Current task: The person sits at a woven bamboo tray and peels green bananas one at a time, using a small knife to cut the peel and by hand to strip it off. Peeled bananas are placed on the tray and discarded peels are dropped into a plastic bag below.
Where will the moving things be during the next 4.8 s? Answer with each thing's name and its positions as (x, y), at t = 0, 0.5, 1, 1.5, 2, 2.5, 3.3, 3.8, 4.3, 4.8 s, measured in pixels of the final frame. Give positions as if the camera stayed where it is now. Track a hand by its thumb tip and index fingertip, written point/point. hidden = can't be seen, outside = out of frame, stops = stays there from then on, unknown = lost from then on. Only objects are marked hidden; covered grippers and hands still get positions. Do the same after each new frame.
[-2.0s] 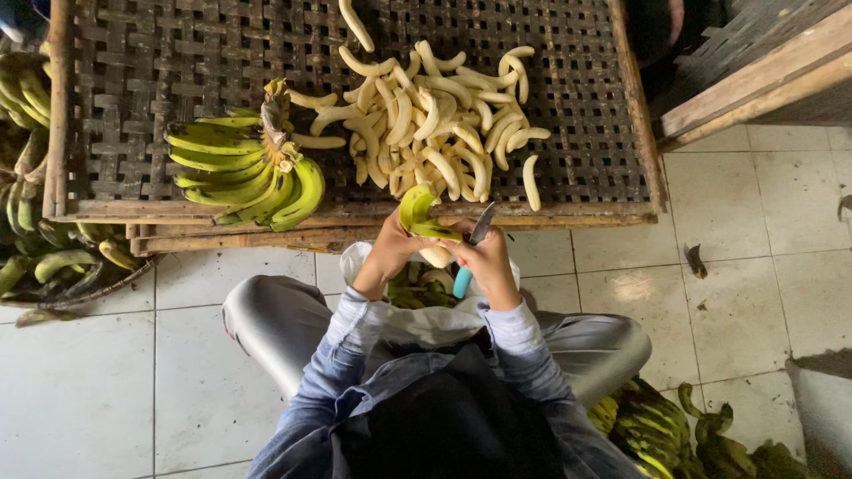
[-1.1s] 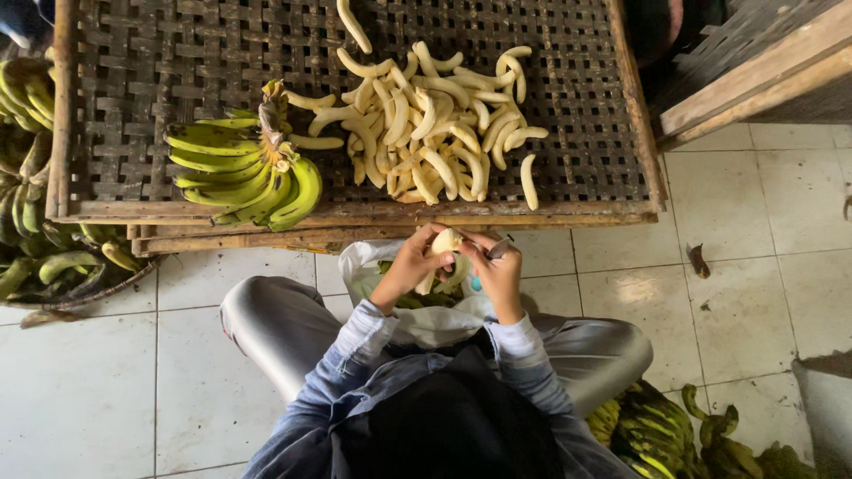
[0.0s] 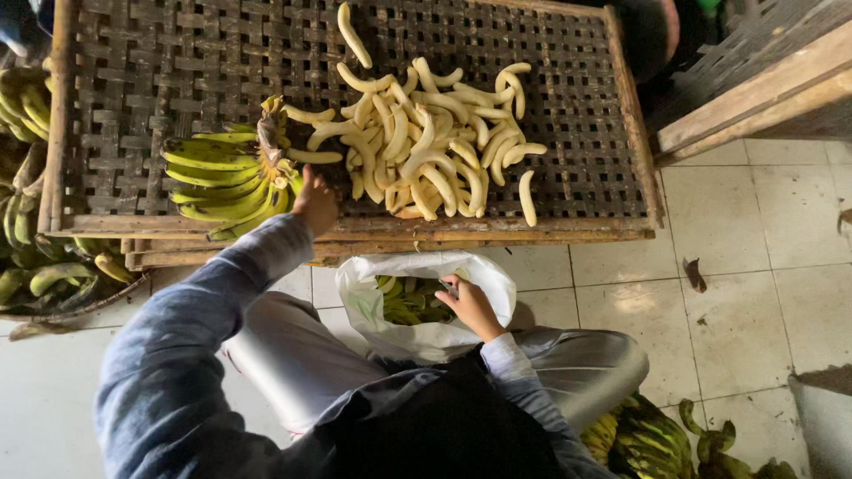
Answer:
small knife with teal handle: (450, 287) (449, 277) (470, 233) (483, 265) (491, 286) (469, 263) (455, 263) (450, 240) (510, 185) hidden
single banana: hidden (312, 128) (436, 216) (429, 232) (395, 268) (420, 229) (423, 222) (415, 223) (378, 240) (405, 165)
banana peel: hidden hidden hidden hidden hidden hidden hidden hidden (484, 153) (460, 282)
left hand: (329, 219)/(327, 204) (309, 146)/(288, 124) (424, 228)/(414, 216) (425, 245)/(414, 210) (425, 282)/(417, 242) (409, 234)/(420, 213) (408, 211)/(414, 205) (414, 225)/(413, 209) (379, 231)/(380, 228) (418, 184)/(396, 163)
right hand: (434, 291)/(442, 277) (434, 276)/(443, 262) (465, 235)/(480, 200) (447, 247)/(455, 228) (490, 239)/(484, 261) (441, 259)/(456, 242) (439, 232)/(440, 227) (429, 230)/(430, 228) (508, 147)/(503, 156) (466, 278)/(470, 271)

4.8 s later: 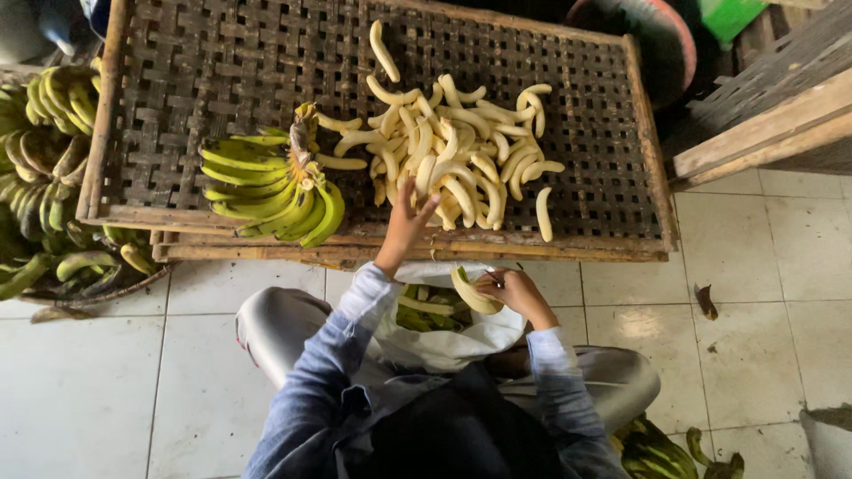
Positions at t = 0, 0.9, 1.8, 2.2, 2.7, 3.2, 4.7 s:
small knife with teal handle: hidden hidden hidden (506, 288) (493, 256) (481, 251) hidden
single banana: hidden (419, 120) (454, 223) (410, 246) (424, 220) (434, 226) (428, 229)
banana peel: (473, 293) (467, 316) (467, 316) (467, 316) hidden hidden hidden
left hand: (436, 195)/(415, 174) (406, 142)/(387, 123) (437, 216)/(455, 187) (445, 269)/(441, 213) (437, 225)/(434, 203) (405, 207)/(422, 192) (434, 240)/(406, 230)
right hand: (477, 290)/(481, 284) (482, 239)/(496, 215) (474, 240)/(480, 233) (504, 244)/(496, 271) (471, 243)/(475, 232) (471, 221)/(463, 226) (444, 239)/(460, 209)

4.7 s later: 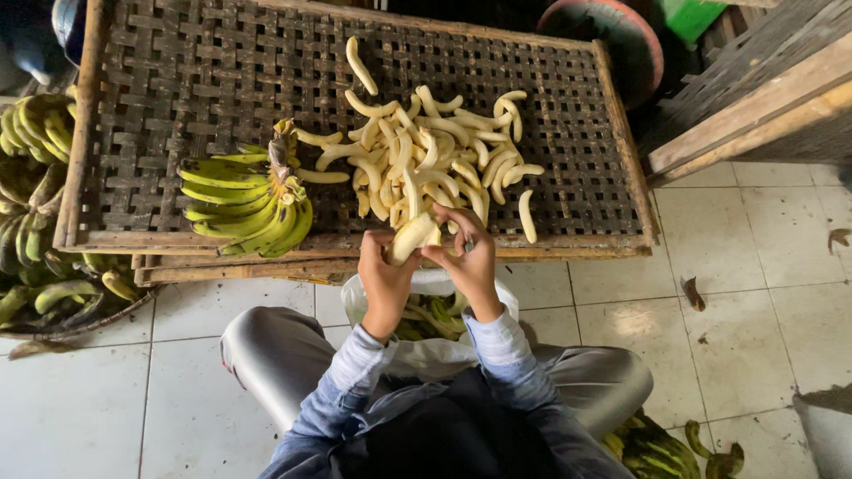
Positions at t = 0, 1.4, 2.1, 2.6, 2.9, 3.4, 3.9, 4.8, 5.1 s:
small knife with teal handle: hidden hidden (447, 274) (459, 271) (466, 271) (477, 271) (488, 270) (490, 312) (489, 294)
single banana: (414, 237) (370, 164) stops
single banana: hidden (260, 232) (403, 249) (415, 254) (411, 248) (403, 254) (443, 250) (397, 234) (424, 258)
left hand: (420, 248)/(392, 240) (279, 216)/(266, 202) (363, 232)/(392, 219) (376, 235)/(392, 221) (394, 225)/(393, 207) (415, 237)/(424, 214) (448, 253)/(446, 228) (377, 216)/(383, 194) (418, 235)/(424, 231)
right hand: (430, 246)/(444, 216) (437, 296)/(441, 289) (445, 279)/(457, 251) (456, 273)/(460, 248) (450, 274)/(453, 259) (543, 267)/(543, 255) (456, 269)/(469, 239) (490, 273)/(481, 278) (457, 273)/(463, 257)

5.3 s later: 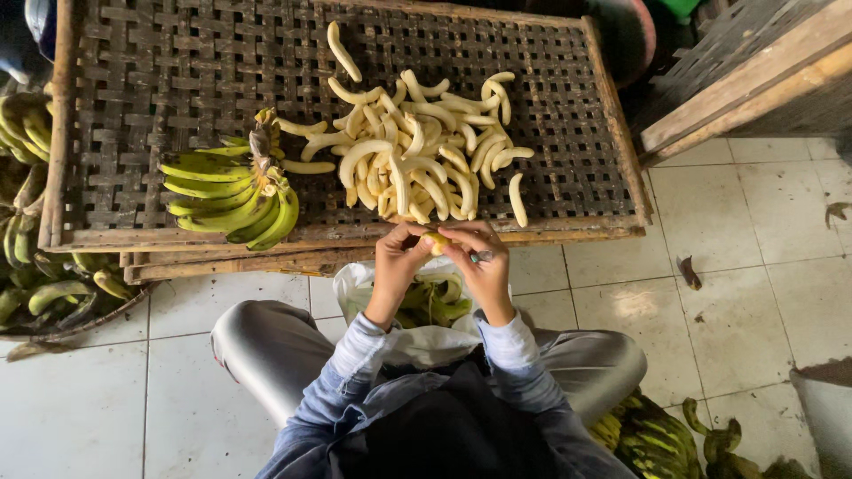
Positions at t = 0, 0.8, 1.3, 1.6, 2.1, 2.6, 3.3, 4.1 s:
small knife with teal handle: (479, 257) (459, 259) (449, 261) (456, 274) (483, 280) (499, 309) (473, 306) hidden
single banana: (434, 243) (390, 234) (414, 246) (404, 245) (392, 117) (404, 109) stops
single banana: hidden hidden hidden hidden hidden (258, 225) (254, 229) (395, 243)
banana peel: hidden hidden hidden (426, 242) (465, 289) (445, 291) hidden hidden
left hand: (430, 240)/(430, 237) (358, 215)/(386, 203) (372, 240)/(406, 224) (427, 237)/(417, 227) (402, 142)/(384, 124) (284, 236)/(267, 223) (275, 228)/(269, 232) (424, 234)/(441, 221)
right hand: (444, 245)/(446, 227) (461, 264)/(462, 268) (432, 252)/(438, 248) (446, 242)/(443, 244) (465, 276)/(469, 275) (441, 299)/(446, 288) (420, 291)/(422, 286) (436, 263)/(453, 235)

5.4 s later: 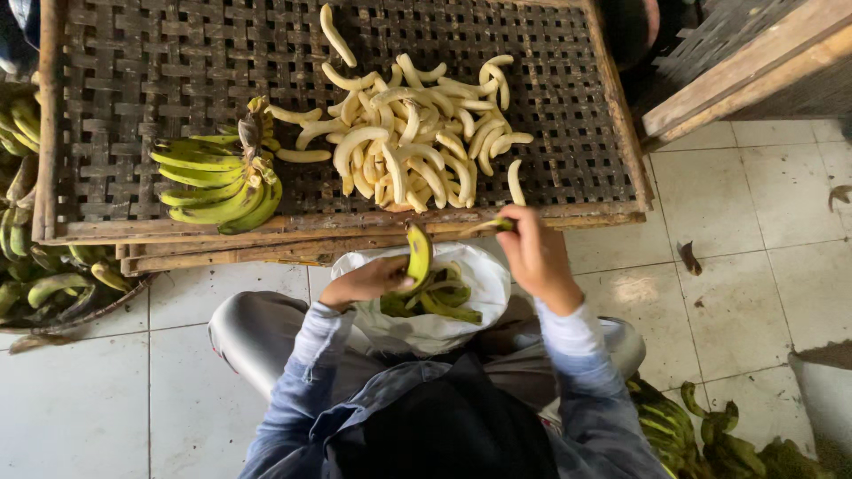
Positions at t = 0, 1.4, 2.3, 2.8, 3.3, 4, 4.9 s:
small knife with teal handle: hidden hidden (478, 259) (467, 248) (467, 244) (505, 252) (502, 267)
single banana: (419, 258) (411, 229) (430, 248) (421, 241) (396, 220) (368, 139) hidden
banana peel: hidden hidden hidden hidden (421, 207) (463, 207) (454, 221)
left hand: (410, 283)/(417, 272) (390, 228)/(405, 213) (416, 233)/(429, 232) (393, 218)/(424, 216) (397, 221)/(401, 205) (398, 146)/(348, 115) (404, 217)/(427, 213)
right hand: (497, 230)/(500, 218) (535, 212)/(539, 206) (447, 242)/(449, 233) (439, 229)/(442, 228) (452, 213)/(453, 213) (513, 212)/(517, 224) (502, 233)/(499, 241)

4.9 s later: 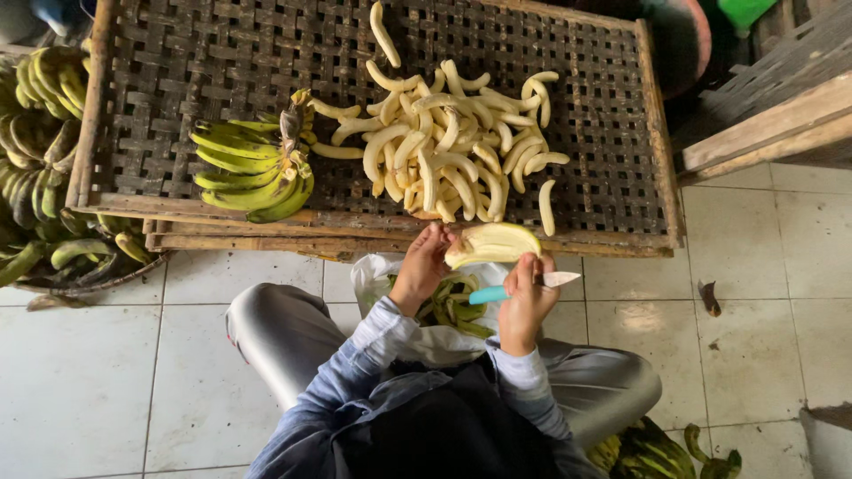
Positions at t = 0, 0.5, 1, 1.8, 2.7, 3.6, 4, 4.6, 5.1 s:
small knife with teal handle: (523, 287) (512, 287) hidden hidden hidden hidden hidden (502, 269) (501, 283)
single banana: hidden hidden (279, 210) (254, 214) (397, 224) (409, 248) (411, 258) (443, 268) (396, 234)
banana peel: (493, 243) (487, 241) (458, 296) (447, 292) (447, 292) (447, 292) (447, 292) hidden hidden
left hand: (428, 223)/(451, 222) (454, 260)/(456, 254) (369, 186)/(333, 162) (319, 189)/(277, 178) (353, 196)/(373, 195) (415, 207)/(425, 198) (421, 226)/(419, 215) (445, 243)/(455, 233) (367, 207)/(373, 192)
right hand: (527, 254)/(523, 261) (519, 250)/(518, 261) (460, 289)/(463, 288) (418, 298)/(423, 293) (435, 234)/(440, 206) (460, 252)/(467, 238) (491, 271)/(496, 260) (467, 250)/(466, 238) (508, 243)/(505, 251)

